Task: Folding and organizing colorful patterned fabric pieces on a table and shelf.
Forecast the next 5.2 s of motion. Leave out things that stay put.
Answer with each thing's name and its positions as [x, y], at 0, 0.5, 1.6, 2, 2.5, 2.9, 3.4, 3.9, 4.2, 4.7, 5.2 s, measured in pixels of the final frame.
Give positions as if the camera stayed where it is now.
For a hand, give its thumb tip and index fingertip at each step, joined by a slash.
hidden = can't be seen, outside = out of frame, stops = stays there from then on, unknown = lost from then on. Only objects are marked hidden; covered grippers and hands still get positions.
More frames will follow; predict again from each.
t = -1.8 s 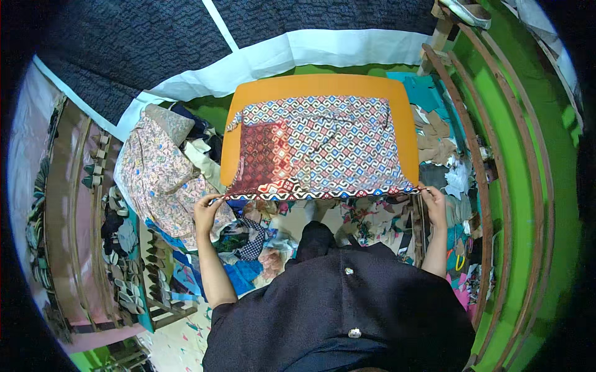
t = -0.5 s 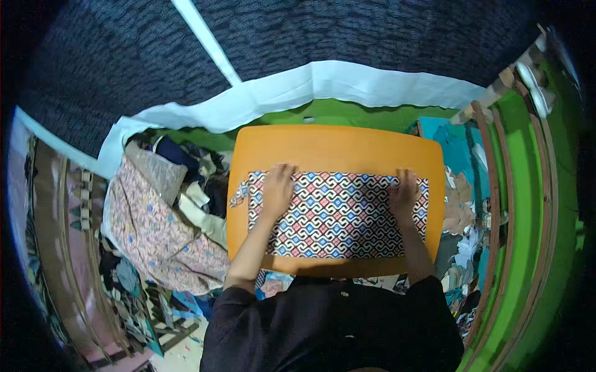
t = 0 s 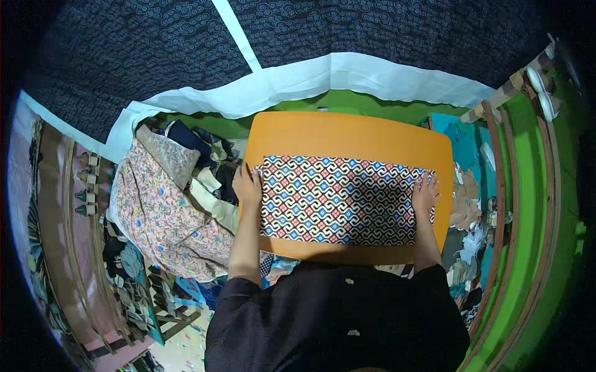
red, blue and white geometric patterned fabric: [341, 200] [345, 198] [341, 197] [350, 196] [348, 199] [352, 201] [360, 146] [353, 181] stops
left hand: [259, 172]/[248, 163] [265, 178]/[260, 175] [259, 172]/[271, 170] [264, 173]/[256, 163] [307, 171]/[301, 155] [286, 169]/[283, 159] [259, 136]/[262, 127] [271, 212]/[272, 210] [308, 204]/[306, 192] [319, 217]/[311, 196] [285, 205]/[279, 193]
right hand: [415, 182]/[426, 171] [390, 184]/[402, 171] [282, 165]/[282, 151] [310, 185]/[311, 165] [399, 179]/[408, 166] [417, 179]/[422, 173] [450, 155]/[447, 147] [426, 220]/[426, 211] [396, 210]/[401, 195] [388, 217]/[395, 201] [421, 213]/[439, 204]

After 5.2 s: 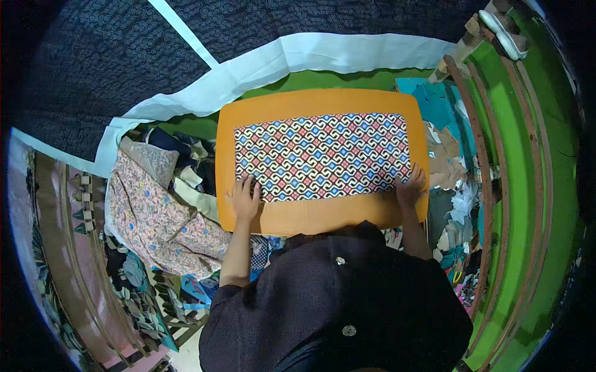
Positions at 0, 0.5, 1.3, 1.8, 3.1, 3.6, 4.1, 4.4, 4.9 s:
red, blue and white geometric patterned fabric: [322, 156] [325, 158] [334, 157] [333, 147] [317, 153] stops
left hand: [258, 188]/[251, 178] [307, 130]/[304, 115] [304, 134]/[298, 135] [298, 117]/[297, 119] [282, 202]/[279, 201] [282, 157]/[277, 163] [292, 151]/[284, 139] [299, 152]/[291, 137] [291, 206]/[298, 187]
right hand: [397, 176]/[414, 164] [342, 198]/[338, 184] [357, 170]/[367, 175] [376, 150]/[379, 158] [362, 192]/[365, 191] [350, 150]/[355, 154] [334, 144]/[337, 128] [324, 150]/[321, 135] [352, 197]/[347, 176]

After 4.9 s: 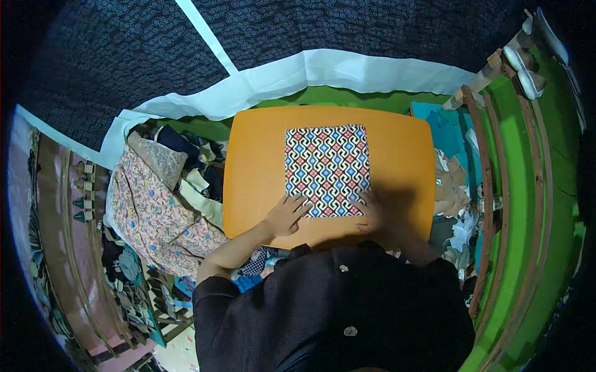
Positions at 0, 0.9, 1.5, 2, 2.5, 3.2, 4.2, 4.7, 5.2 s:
red, blue and white geometric patterned fabric: [327, 171] [329, 193] [327, 191] [326, 187] [324, 186] [329, 186] [399, 218] [468, 322] outside
left hand: [299, 220]/[308, 202] [286, 215]/[288, 210] [278, 192]/[284, 191] [284, 171]/[282, 171] [325, 187]/[325, 171] [328, 185]/[317, 171] [398, 223]/[400, 212] [450, 327]/[464, 315] outside/[477, 368]
right hand: [359, 217]/[357, 197] [377, 211]/[375, 207] [376, 188]/[372, 189] [364, 172]/[367, 174] [327, 186]/[327, 171] [352, 185]/[373, 171] [399, 234]/[400, 226] [452, 339]/[466, 337] outside

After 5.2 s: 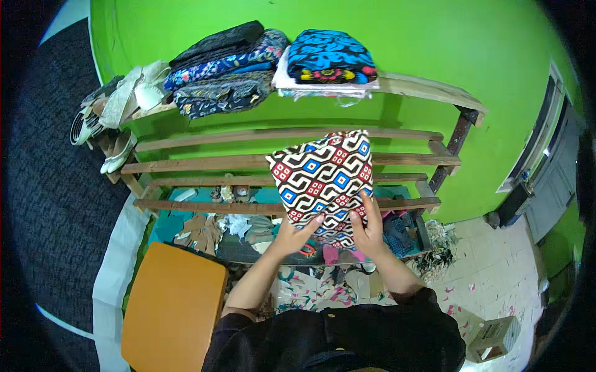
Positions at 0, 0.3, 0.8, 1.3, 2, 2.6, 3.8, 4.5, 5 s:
red, blue and white geometric patterned fabric: [326, 184] [381, 117] [402, 43] outside [338, 25] [325, 30] [322, 33] [322, 33] hidden
left hand: [321, 218]/[320, 202] [370, 143]/[348, 105] [397, 31]/outside outside [331, 26]/outside [308, 39]/[304, 36] [280, 11]/outside [261, 233]/[258, 214] outside
right hand: [353, 214]/[359, 193] [404, 149]/[421, 126] [426, 39]/[436, 24] outside [352, 15]/[348, 11] [344, 10]/outside outside [317, 182]/[308, 163] [265, 331]/[249, 329]

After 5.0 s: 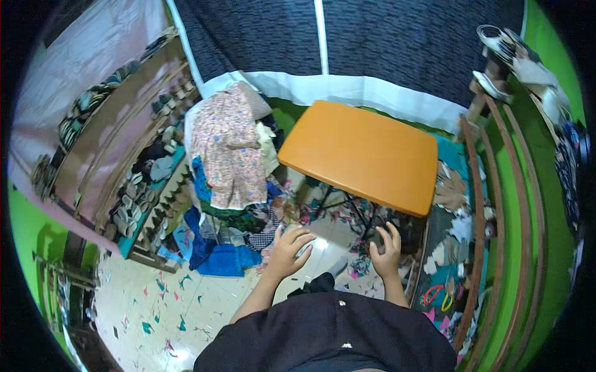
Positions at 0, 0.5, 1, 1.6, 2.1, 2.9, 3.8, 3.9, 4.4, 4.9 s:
pink floral garment: [228, 147] [228, 147] [228, 147] [225, 137] [229, 129] [237, 138] [275, 188] [285, 202] [332, 229] [337, 227]
left hand: [311, 250]/[315, 241] [265, 217]/[262, 209] [221, 161]/[211, 155] [207, 150]/[202, 150] [218, 153]/[217, 150] [229, 145]/[227, 145] [305, 210]/[308, 208] [315, 225]/[317, 222] [324, 244]/[316, 237] [333, 224]/[332, 220]
right hand: [375, 245]/[380, 231] [324, 208]/[324, 197] [251, 164]/[251, 157] [243, 154]/[241, 148] [239, 151]/[242, 146] [250, 171]/[242, 165] [329, 189]/[328, 185] [328, 206]/[328, 200] [351, 223]/[352, 220] [349, 221]/[349, 218]

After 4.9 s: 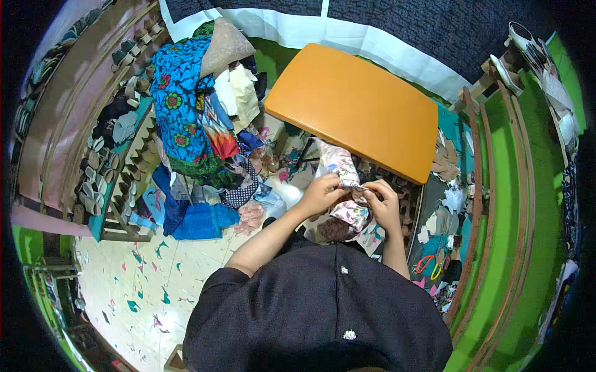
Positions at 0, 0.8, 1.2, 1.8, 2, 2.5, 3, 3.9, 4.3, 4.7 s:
pink floral garment: [340, 193] [322, 190] [335, 190] [342, 208] [347, 212] [353, 189] [358, 151] [340, 187] [339, 191] [360, 197]
left hand: [344, 194]/[342, 189] [348, 165]/[343, 166] [345, 149]/[336, 156] [360, 201]/[357, 201] [355, 208]/[346, 202] [291, 168]/[292, 165] [272, 93]/[277, 82] [250, 118]/[253, 108] [281, 145]/[279, 142] [335, 159]/[339, 137]
right hand: [367, 193]/[366, 188] [347, 202]/[357, 191] [378, 199]/[379, 198] [361, 216]/[358, 205] [368, 197]/[370, 188] [423, 178]/[426, 178] [438, 194]/[440, 186] [423, 201]/[422, 191] [416, 188]/[413, 175] [420, 170]/[419, 159]

